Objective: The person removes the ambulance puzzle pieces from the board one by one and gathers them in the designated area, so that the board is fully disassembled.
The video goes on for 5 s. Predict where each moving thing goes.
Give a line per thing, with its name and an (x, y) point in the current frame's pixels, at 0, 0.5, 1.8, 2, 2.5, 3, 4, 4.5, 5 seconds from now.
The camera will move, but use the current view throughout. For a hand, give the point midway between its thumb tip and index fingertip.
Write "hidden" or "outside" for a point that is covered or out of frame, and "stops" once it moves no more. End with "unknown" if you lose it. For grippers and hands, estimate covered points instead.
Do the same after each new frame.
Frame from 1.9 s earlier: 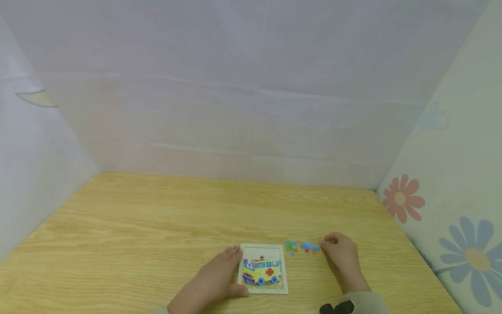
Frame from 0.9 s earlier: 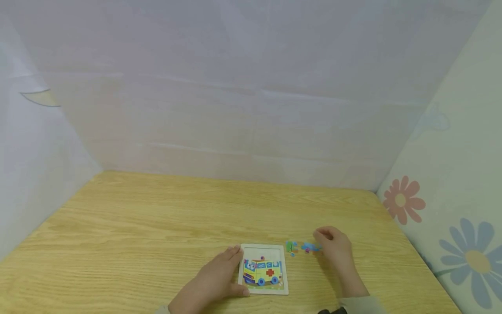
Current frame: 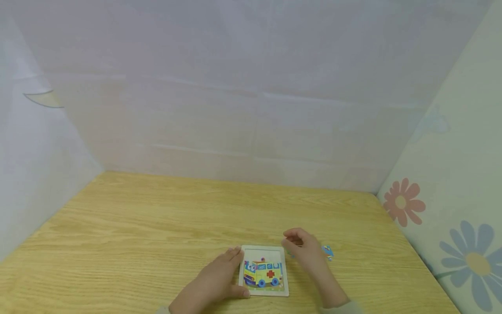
ambulance windshield puzzle piece: (250, 268) (250, 268) (250, 268) (250, 268) (249, 267) (250, 267) (249, 265) (252, 261) (258, 257)
right hand: (276, 239) (254, 249) (239, 271) (239, 273) (240, 273) (240, 272) (241, 264) (244, 255) (250, 249)

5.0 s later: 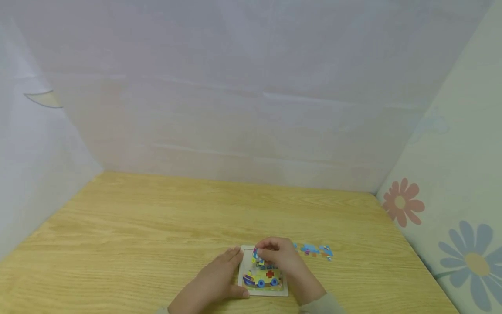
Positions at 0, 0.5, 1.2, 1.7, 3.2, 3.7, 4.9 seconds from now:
ambulance windshield puzzle piece: (258, 257) (267, 258) (281, 259) (291, 263) (293, 266) (294, 267) hidden
right hand: (249, 249) (259, 250) (272, 253) (281, 255) (287, 259) (288, 251) (261, 262)

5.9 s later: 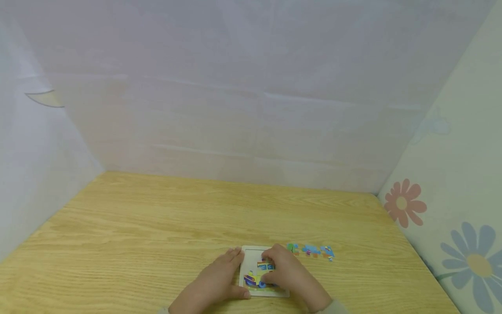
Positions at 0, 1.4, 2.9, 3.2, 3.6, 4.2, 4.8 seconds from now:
yellow puzzle piece with red siren: (263, 267) (264, 266) (265, 266) (264, 265) (264, 262) (266, 255) (282, 254)
right hand: (254, 270) (255, 272) (257, 269) (257, 264) (258, 258) (261, 250) (278, 247)

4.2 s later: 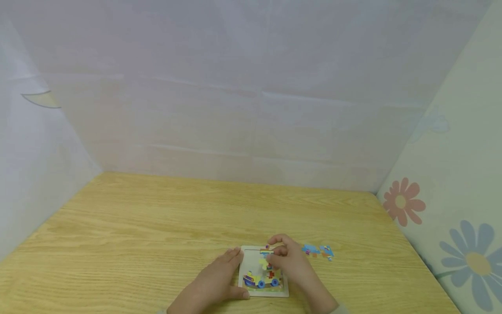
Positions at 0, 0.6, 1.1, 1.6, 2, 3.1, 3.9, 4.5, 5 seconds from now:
yellow puzzle piece with red siren: (265, 256) (281, 254) (298, 255) (311, 260) (313, 264) (309, 265) (310, 265) hidden hidden
right hand: (260, 250) (277, 247) (294, 248) (306, 252) (307, 258) (307, 258) (303, 250) (285, 252) (270, 263)

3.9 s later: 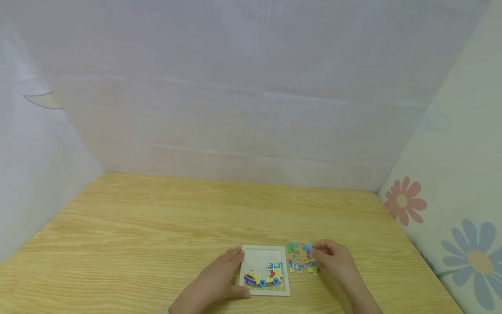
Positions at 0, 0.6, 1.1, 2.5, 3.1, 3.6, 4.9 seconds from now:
right hand: (304, 249) (286, 251) (270, 262) (263, 275) (263, 276) (263, 275) (264, 271)

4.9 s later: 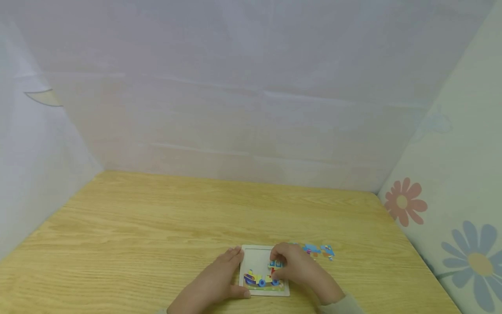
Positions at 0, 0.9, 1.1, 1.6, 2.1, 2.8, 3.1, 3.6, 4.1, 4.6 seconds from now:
puzzle piece with red cross: (276, 266) (281, 255) (283, 253) (291, 249) (303, 250) (317, 256) (323, 259) (329, 266) (332, 268) (332, 269)
right hand: (265, 271) (270, 257) (272, 255) (281, 252) (291, 253) (307, 259) (311, 262) (318, 268) (320, 272) (321, 272)

